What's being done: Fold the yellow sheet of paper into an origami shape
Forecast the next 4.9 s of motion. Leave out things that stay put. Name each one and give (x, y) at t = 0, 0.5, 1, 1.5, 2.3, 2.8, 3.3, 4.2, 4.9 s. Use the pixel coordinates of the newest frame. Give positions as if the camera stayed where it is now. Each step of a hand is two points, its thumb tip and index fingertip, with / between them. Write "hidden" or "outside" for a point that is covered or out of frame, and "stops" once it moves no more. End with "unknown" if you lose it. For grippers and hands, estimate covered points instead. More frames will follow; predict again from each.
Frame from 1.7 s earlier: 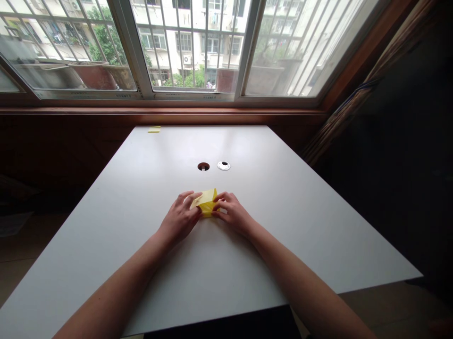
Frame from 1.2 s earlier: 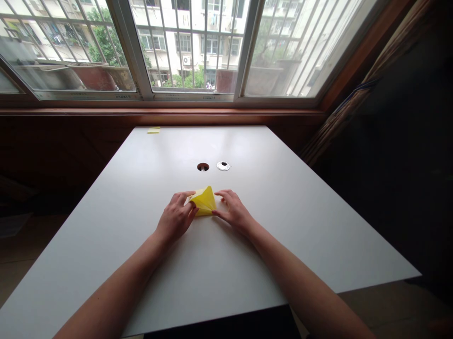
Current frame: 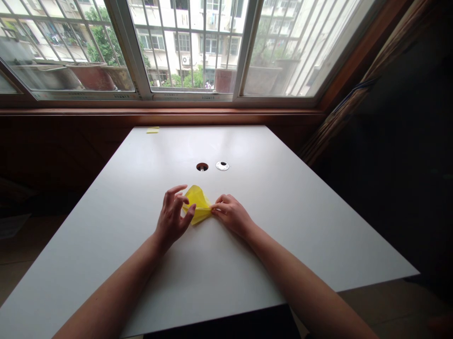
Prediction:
yellow origami paper: (197, 204) (198, 214) (201, 217) (203, 219) (204, 212) (210, 207) stops
left hand: (193, 207)/(190, 206) (188, 202)/(186, 189) (201, 236)/(200, 194) (206, 238)/(204, 198) (202, 223)/(202, 194) (198, 216)/(203, 203) (203, 221)/(204, 198) (202, 218)/(203, 201) (199, 213)/(201, 205)
right hand: (214, 211)/(209, 210) (216, 212)/(213, 213) (215, 216)/(212, 211) (210, 222)/(206, 212) (214, 214)/(210, 214) (225, 205)/(217, 207) (217, 210)/(214, 209) (213, 224)/(209, 211) (214, 220)/(210, 208)

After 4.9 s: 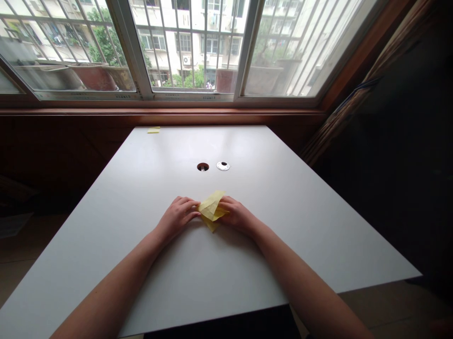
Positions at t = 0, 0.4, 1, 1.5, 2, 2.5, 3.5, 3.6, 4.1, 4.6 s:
yellow origami paper: (212, 209) (210, 211) (210, 209) (209, 208) (205, 204) (205, 210) (201, 206) (202, 206) (201, 203) (202, 199)
left hand: (200, 214)/(202, 205) (198, 213)/(200, 207) (197, 212)/(196, 209) (194, 210)/(197, 204) (190, 207)/(191, 200) (190, 211)/(198, 202) (200, 216)/(195, 192) (201, 218)/(199, 203) (197, 214)/(204, 209) (198, 212)/(206, 205)
right hand: (215, 220)/(211, 208) (216, 216)/(212, 212) (218, 208)/(214, 208) (217, 212)/(218, 189) (220, 208)/(219, 205) (218, 213)/(216, 201) (214, 214)/(211, 210) (214, 214)/(212, 208) (213, 214)/(211, 213) (213, 214)/(211, 214)

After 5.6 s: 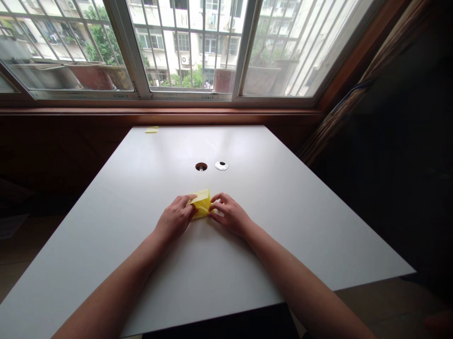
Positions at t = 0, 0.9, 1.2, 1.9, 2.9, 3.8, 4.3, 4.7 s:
left hand: (195, 210)/(196, 211) (195, 210)/(196, 209) (195, 211)/(199, 208) (197, 211)/(200, 210) (199, 211)/(200, 201) (184, 199)/(186, 190) (188, 209)/(190, 188) (195, 219)/(192, 188)

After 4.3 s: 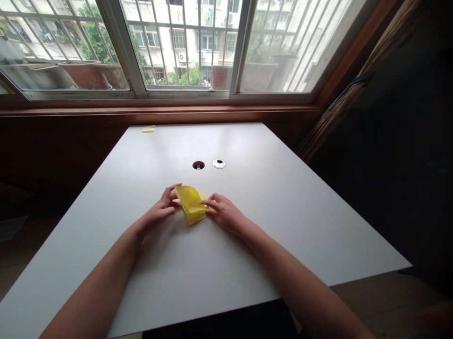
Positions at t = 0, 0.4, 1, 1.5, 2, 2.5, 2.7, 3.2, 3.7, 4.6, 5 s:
yellow origami paper: (192, 204) (192, 210) (191, 209) (190, 212) (189, 215) (187, 217) (189, 217) (193, 217) stops
left hand: (180, 207)/(182, 185) (187, 217)/(184, 185) (187, 211)/(191, 197) (178, 205)/(183, 194) (179, 206)/(179, 208) (172, 212)/(179, 206) (175, 229)/(180, 222) (183, 219)/(182, 222) (179, 227)/(185, 223) (179, 218)/(183, 209) (175, 220)/(175, 223)
right hand: (207, 211)/(200, 205) (211, 216)/(199, 213) (202, 224)/(193, 215) (204, 219)/(196, 211) (204, 220)/(195, 212) (203, 220)/(198, 213) (203, 220)/(201, 219) (205, 219)/(203, 218) (207, 219)/(206, 219) stops

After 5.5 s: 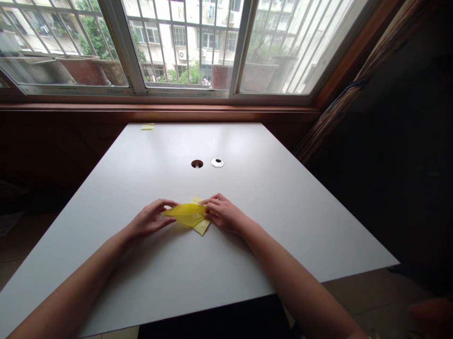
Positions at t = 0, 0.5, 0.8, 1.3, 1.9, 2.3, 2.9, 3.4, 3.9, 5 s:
yellow origami paper: (190, 215) (192, 215) (191, 214) (193, 215) (195, 211) (197, 211) (196, 211) (199, 214) (202, 214) (202, 195)
left hand: (175, 219)/(178, 208) (175, 218)/(186, 206) (173, 215)/(181, 209) (166, 216)/(170, 218) (176, 227)/(185, 211) (173, 222)/(180, 205) (160, 214)/(168, 205) (181, 223)/(190, 207) (196, 226)/(201, 209) (192, 201)/(193, 187)
right hand: (207, 216)/(206, 216) (207, 215)/(200, 206) (204, 217)/(197, 207) (205, 216)/(199, 209) (207, 213)/(201, 206) (213, 210)/(207, 207) (214, 210)/(210, 208) (212, 211)/(208, 211) (216, 206)/(212, 206) (215, 199)/(215, 196)

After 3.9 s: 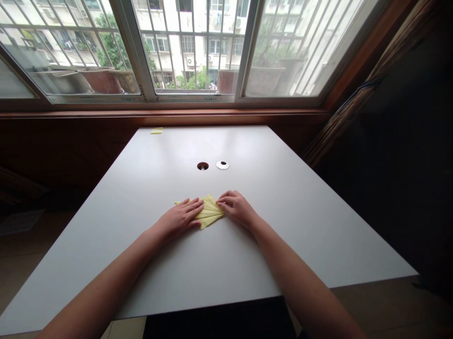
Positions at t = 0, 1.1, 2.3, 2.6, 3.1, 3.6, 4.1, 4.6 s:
yellow origami paper: (206, 212) (207, 194) (201, 209) (202, 210) (202, 211) (203, 211) (203, 211) (203, 220)
left hand: (200, 223)/(206, 207) (197, 199)/(198, 187) (198, 199)/(196, 205) (200, 202)/(199, 205) (201, 206)/(204, 204) (201, 205)/(203, 207) (201, 206)/(204, 207) (203, 213)/(203, 217)
right hand: (219, 205)/(216, 205) (218, 199)/(219, 195) (206, 204)/(209, 210) (206, 206)/(210, 211) (206, 204)/(209, 211) (205, 206)/(211, 211) (205, 207)/(211, 211) (204, 207)/(205, 210)

